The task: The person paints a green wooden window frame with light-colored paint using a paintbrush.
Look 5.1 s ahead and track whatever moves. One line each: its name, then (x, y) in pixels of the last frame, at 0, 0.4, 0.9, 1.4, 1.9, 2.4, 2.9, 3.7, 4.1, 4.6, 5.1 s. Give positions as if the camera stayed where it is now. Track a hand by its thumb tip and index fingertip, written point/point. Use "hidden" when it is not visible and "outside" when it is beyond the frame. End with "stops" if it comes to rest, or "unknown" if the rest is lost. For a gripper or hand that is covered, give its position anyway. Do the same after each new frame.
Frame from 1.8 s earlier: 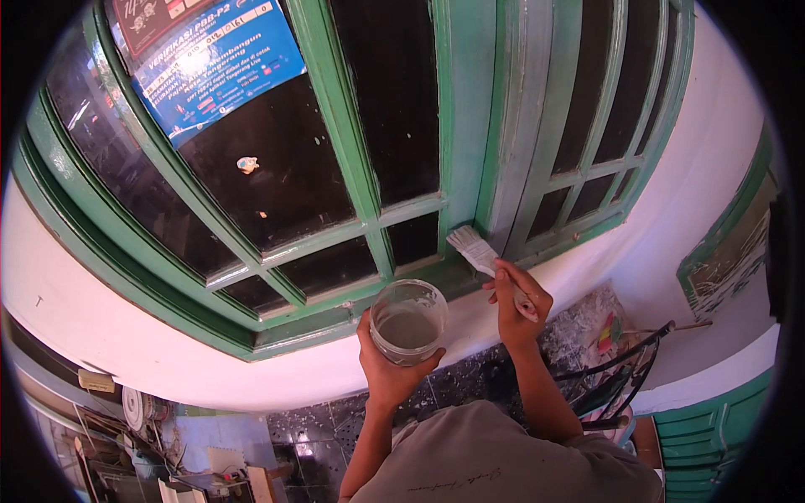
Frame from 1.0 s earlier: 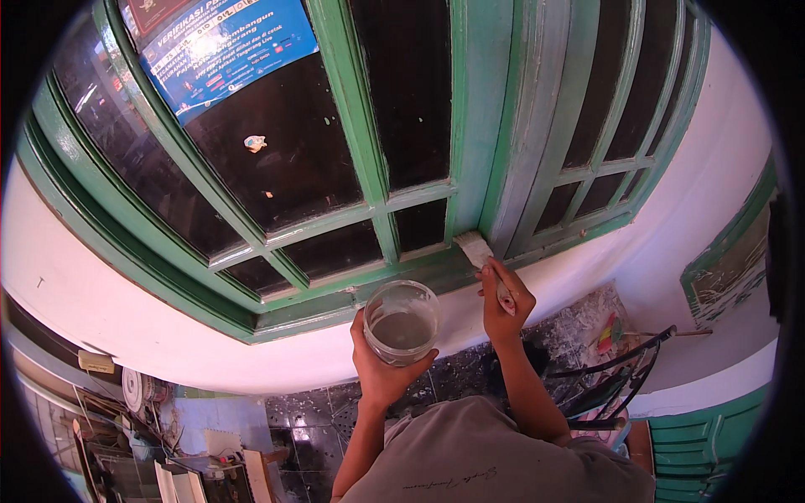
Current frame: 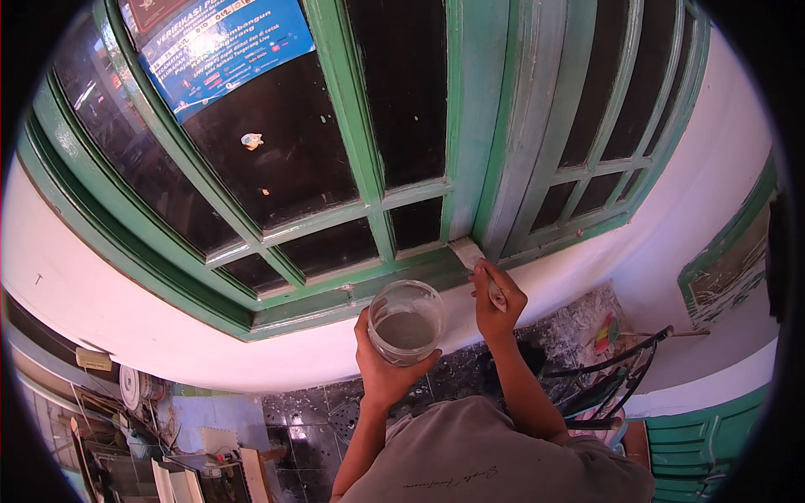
white paintbrush: (481, 268) (486, 252) (504, 236) (477, 262) (499, 225) (483, 263) (501, 209) (484, 245) (506, 193) (495, 216) (485, 268)
right hand: (479, 271)/(481, 262) (484, 252)/(486, 241) (507, 248)/(508, 231) (475, 259)/(477, 253) (498, 227)/(499, 216) (481, 258)/(482, 255) (502, 200)/(500, 192) (479, 235)/(478, 235) (509, 179)/(505, 177) (496, 227)/(500, 214) (485, 264)/(486, 262)

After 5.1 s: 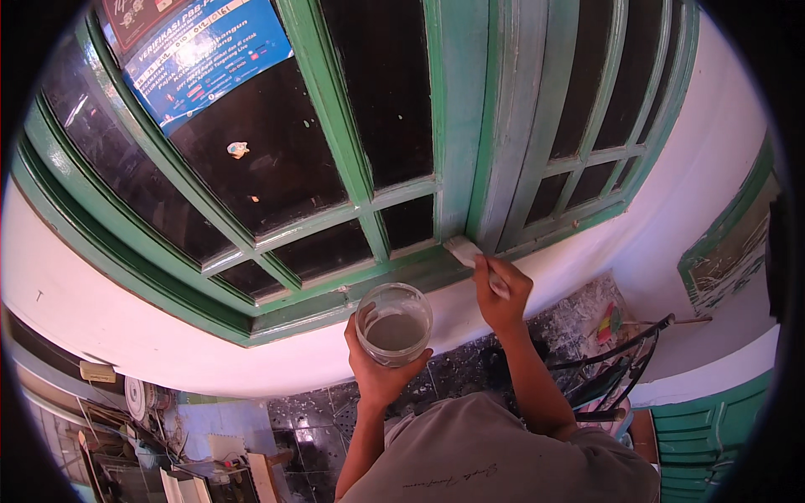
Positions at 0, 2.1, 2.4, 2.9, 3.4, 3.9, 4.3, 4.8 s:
white paintbrush: (479, 264) (473, 264) (498, 184) (469, 271) (485, 235) (473, 268) (481, 249) (498, 202)
clear plastic paint jar: hidden (399, 325) (403, 325) (401, 328) (407, 330) (392, 336) (385, 348) (388, 347)
right hand: (479, 261)/(479, 258) (472, 261)/(475, 256) (491, 183)/(495, 177) (470, 270)/(472, 263) (483, 240)/(487, 231) (474, 267)/(476, 263) (479, 244)/(481, 239) (495, 194)/(496, 189)

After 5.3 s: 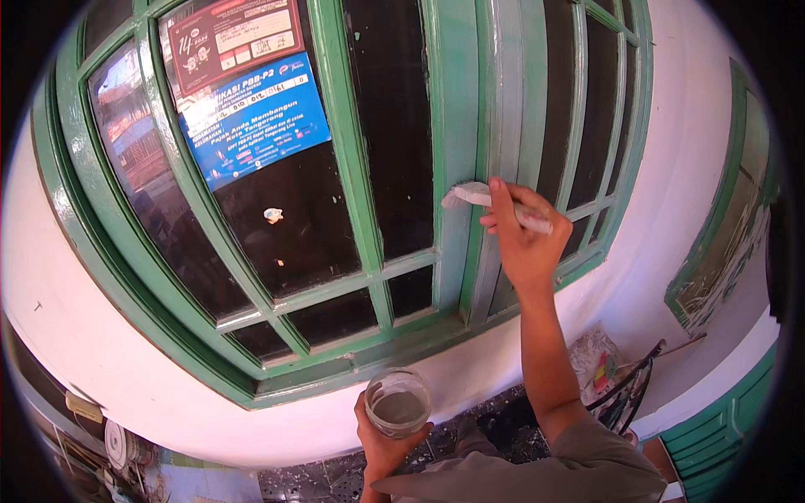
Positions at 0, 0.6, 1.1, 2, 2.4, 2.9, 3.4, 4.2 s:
white paintbrush: (497, 202) (507, 73) outside outside outside (510, 65) (504, 143) (485, 242)
clear plastic paint jar: (398, 404) (401, 395) (402, 392) (403, 386) (410, 394) (414, 399) (420, 405) (424, 412)
left hand: (430, 424)/(372, 390) (433, 418)/(375, 382) (435, 413)/(375, 377) (434, 408)/(379, 374) (440, 418)/(384, 381) (442, 419)/(385, 383) (449, 427)/(392, 391) (452, 434)/(395, 398)
right hand: (495, 181)/(493, 185) (493, 39)/(496, 70) outside outside outside (514, 50)/(506, 60) (504, 136)/(504, 141) (487, 243)/(489, 243)

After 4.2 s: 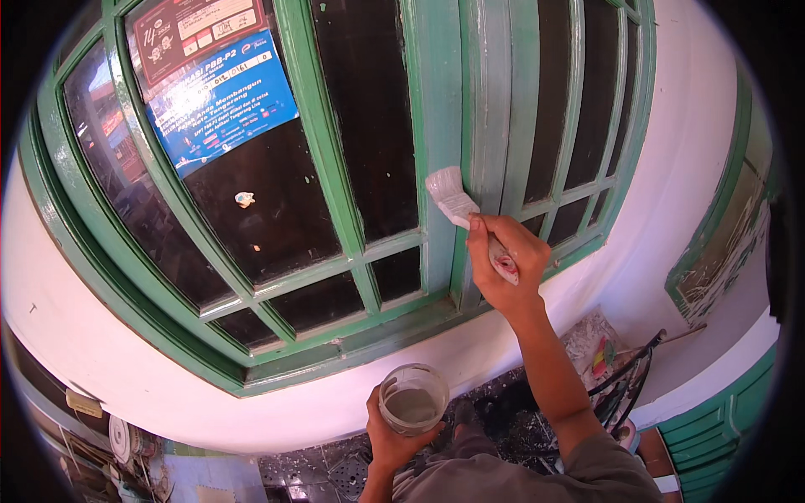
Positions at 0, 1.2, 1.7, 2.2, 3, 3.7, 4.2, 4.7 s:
white paintbrush: (473, 223) (453, 304) (452, 315) (452, 314) (460, 310) (457, 299) (467, 293) (466, 299)
clear plastic paint jar: (413, 400) (408, 402) (403, 400) (401, 400) (398, 400) hidden hidden (394, 399)
right hand: (475, 224)/(477, 223) (453, 308)/(454, 305) (453, 318)/(454, 317) (453, 311)/(460, 320) (460, 302)/(468, 314) (455, 285)/(461, 295) (464, 283)/(468, 292) (463, 292)/(465, 292)

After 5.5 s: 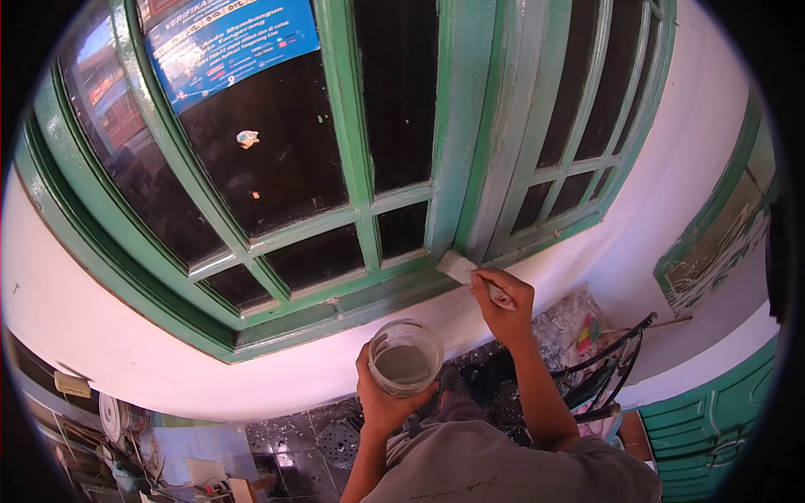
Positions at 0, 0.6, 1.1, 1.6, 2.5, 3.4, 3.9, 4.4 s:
white paintbrush: (477, 278) (513, 161) (485, 249) (490, 356) (486, 361) (490, 303) (511, 225) (521, 172)
clear plastic paint jar: (405, 358) (406, 357) (408, 357) (429, 354) (441, 358) (419, 330) (434, 330) (436, 336)
left hand: (435, 384)/(374, 341) (436, 384)/(374, 339) (436, 384)/(376, 338) (429, 373)/(397, 323) (437, 376)/(416, 327) (437, 361)/(382, 310) (451, 364)/(402, 309) (453, 369)/(403, 315)
right hand: (477, 277)/(478, 272) (505, 167)/(510, 155) (484, 253)/(482, 252) (496, 352)/(491, 346) (481, 360)/(479, 355) (529, 298)/(506, 300) (511, 234)/(511, 223) (527, 180)/(512, 171)

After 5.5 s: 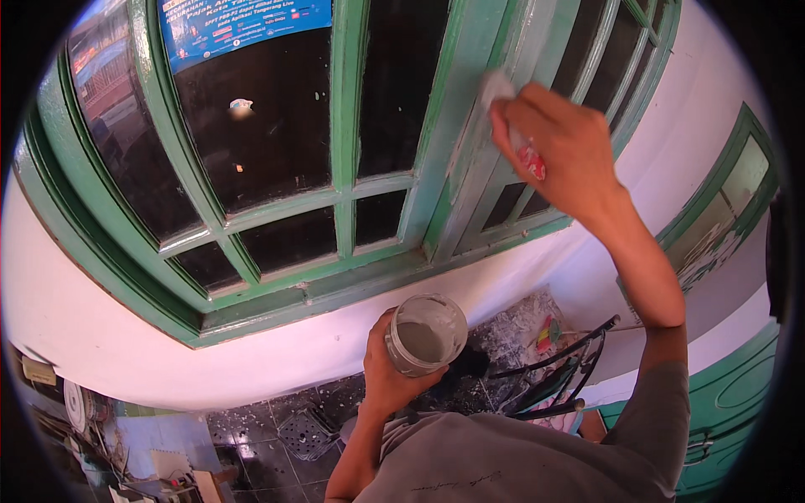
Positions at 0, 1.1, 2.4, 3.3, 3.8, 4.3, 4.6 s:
white paintbrush: (512, 123) (507, 122) (434, 258) (434, 270) (433, 269) (437, 272) (429, 265)
clear plastic paint jar: (425, 336) (378, 348) (365, 340) (355, 340) stops
left hand: (443, 368)/(393, 313) (388, 387)/(353, 315) (377, 378)/(339, 303) stops
right hand: (507, 137)/(507, 130) (499, 134)/(496, 125) (435, 274)/(432, 262) (434, 279)/(431, 273) (431, 272)/(427, 267) (431, 272)/(431, 271) (423, 273)/(425, 272)

